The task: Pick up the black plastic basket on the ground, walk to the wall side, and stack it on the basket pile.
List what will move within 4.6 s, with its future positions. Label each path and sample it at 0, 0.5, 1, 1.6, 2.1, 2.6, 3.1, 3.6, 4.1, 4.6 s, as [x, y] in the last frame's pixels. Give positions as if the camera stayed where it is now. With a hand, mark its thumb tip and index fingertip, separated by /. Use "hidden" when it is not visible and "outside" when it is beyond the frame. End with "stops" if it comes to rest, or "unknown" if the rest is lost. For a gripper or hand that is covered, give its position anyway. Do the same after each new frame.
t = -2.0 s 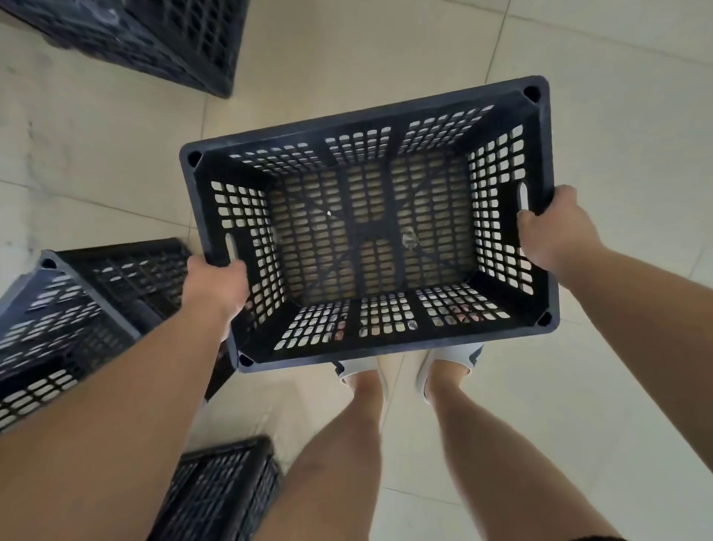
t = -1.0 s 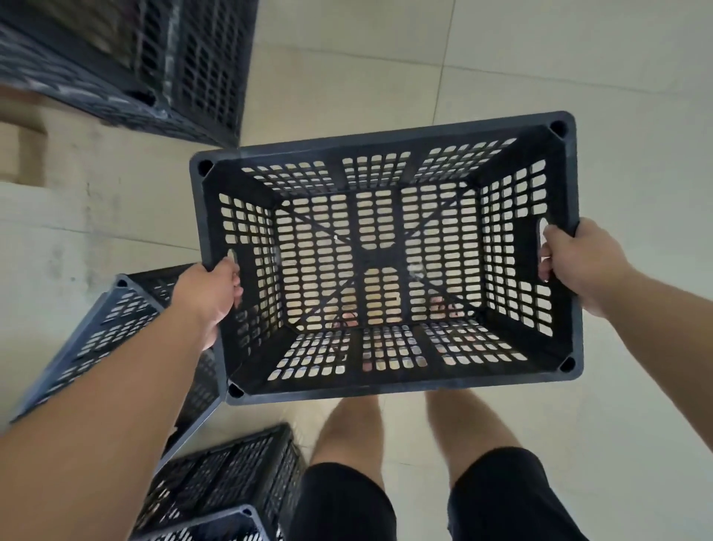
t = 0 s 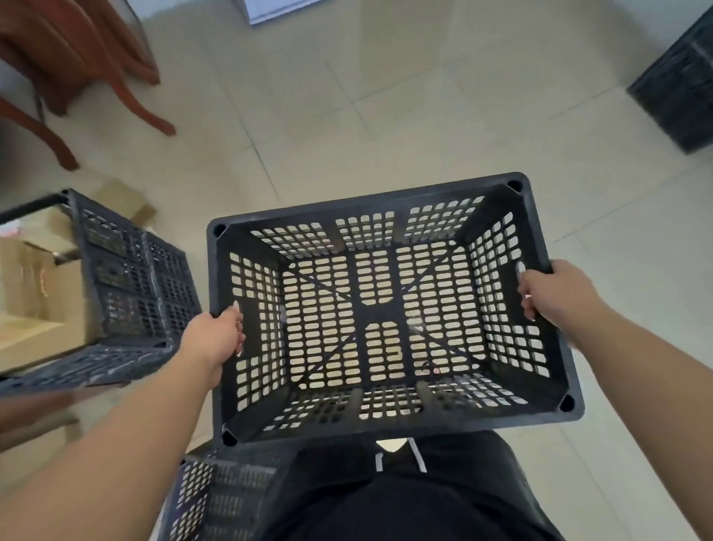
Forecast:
black plastic basket: [384, 315] [551, 277] [655, 174] outside outside outside outside outside outside outside
left hand: [237, 310]/[240, 320] [369, 226]/[376, 242] [480, 112]/[485, 128] outside outside outside outside outside outside outside
right hand: [524, 277]/[523, 281] [703, 268]/[697, 275] outside outside outside outside outside outside outside outside

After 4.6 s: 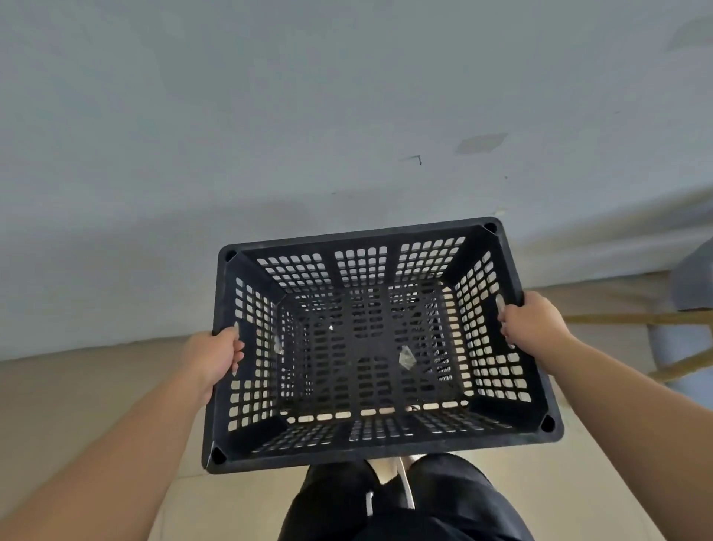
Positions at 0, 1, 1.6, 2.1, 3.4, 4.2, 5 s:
black plastic basket: [373, 348] [352, 313] [351, 311] [346, 313] [330, 342] [330, 342] hidden
left hand: [235, 328]/[243, 347] [235, 303]/[242, 323] [234, 308]/[241, 325] [230, 309]/[234, 322] [386, 339]/[398, 309] outside unknown
right hand: [503, 305]/[502, 311] [477, 281]/[483, 290] [467, 273]/[475, 286] [463, 275]/[471, 287] [480, 394]/[506, 384] outside unknown

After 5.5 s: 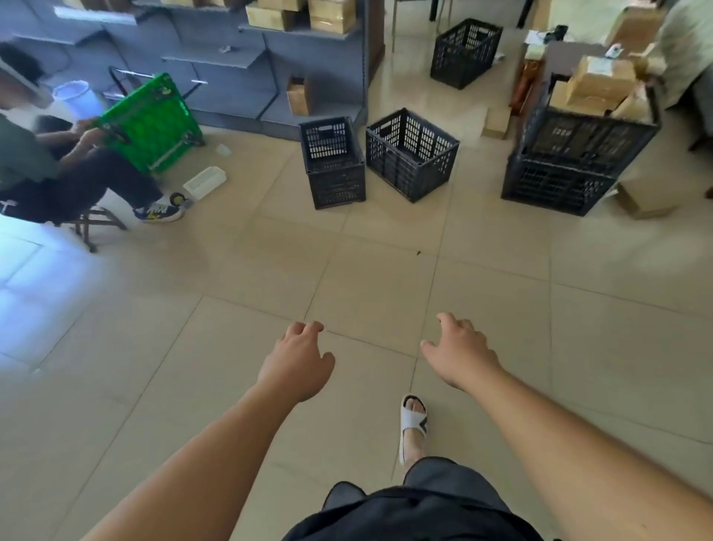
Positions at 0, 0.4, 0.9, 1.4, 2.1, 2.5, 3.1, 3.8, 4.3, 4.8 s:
left hand: [327, 350]/[320, 323] [360, 226]/[351, 212] [335, 148]/[328, 142] [350, 88]/[348, 85] [374, 41]/[371, 42] [377, 36]/[377, 40] [401, 49]/[399, 55] [391, 112]/[389, 115] [388, 121]/[383, 117] [393, 124]/[388, 127]
right hand: [425, 338]/[440, 318] [429, 217]/[438, 208] [405, 143]/[415, 141] [415, 103]/[427, 103] [429, 48]/[436, 52] [424, 42]/[435, 46] [451, 62]/[460, 69] [433, 129]/[439, 136] [437, 153]/[442, 157] [443, 160]/[447, 160]

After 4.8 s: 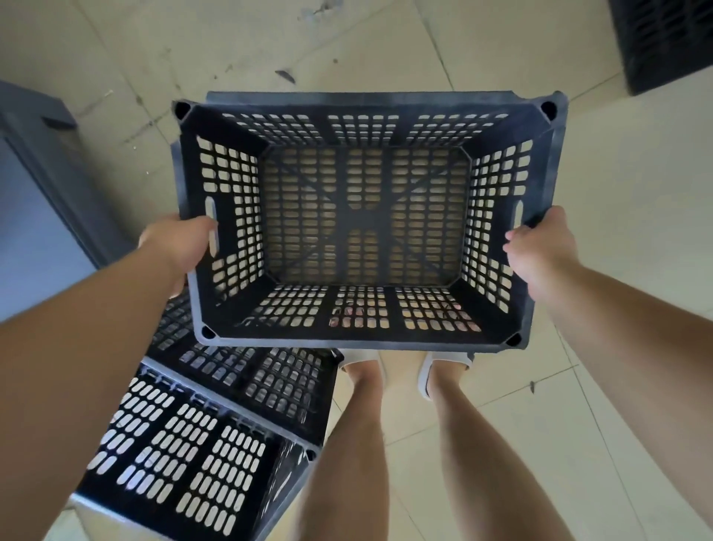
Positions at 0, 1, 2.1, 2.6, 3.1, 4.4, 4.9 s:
black plastic basket: [363, 221] [603, 427] hidden hidden hidden outside outside
left hand: [211, 220]/[199, 224] outside unknown
right hand: [517, 234]/[530, 224] outside unknown

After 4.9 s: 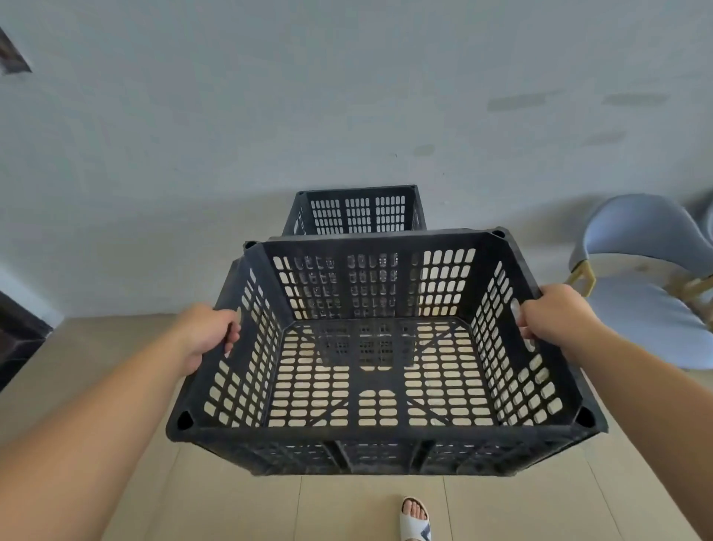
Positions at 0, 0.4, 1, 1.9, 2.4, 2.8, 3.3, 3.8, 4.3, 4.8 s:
black plastic basket: [381, 357] [372, 226] [337, 154] [348, 142] [346, 147] stops
left hand: [230, 326]/[235, 336] [243, 203]/[249, 215] [252, 138]/[257, 147] [278, 132]/[284, 135] [275, 139]/[278, 144] stops
right hand: [525, 310]/[521, 316] [494, 194]/[491, 196] [441, 135]/[436, 139] [426, 130]/[426, 133] [415, 137]/[421, 139] [419, 135]/[418, 142] [423, 129]/[420, 132] [423, 132]/[417, 139] stops

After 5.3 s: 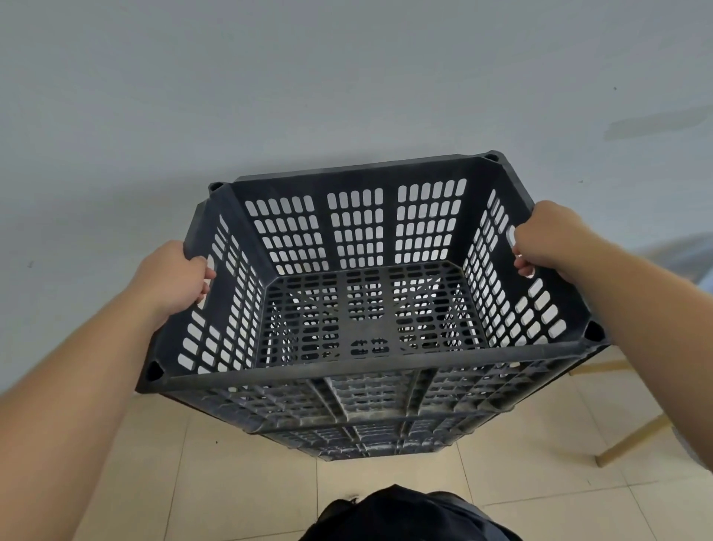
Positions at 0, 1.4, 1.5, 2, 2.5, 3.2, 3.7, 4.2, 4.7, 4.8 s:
black plastic basket: [368, 299] [354, 318] [354, 318] [354, 318] hidden hidden hidden hidden hidden hidden
left hand: [197, 257]/[206, 266] [386, 246]/[377, 219] [414, 251]/[407, 220] outside unknown
right hand: [534, 237]/[523, 250] [546, 265]/[569, 226] [555, 278]/[586, 241] outside unknown

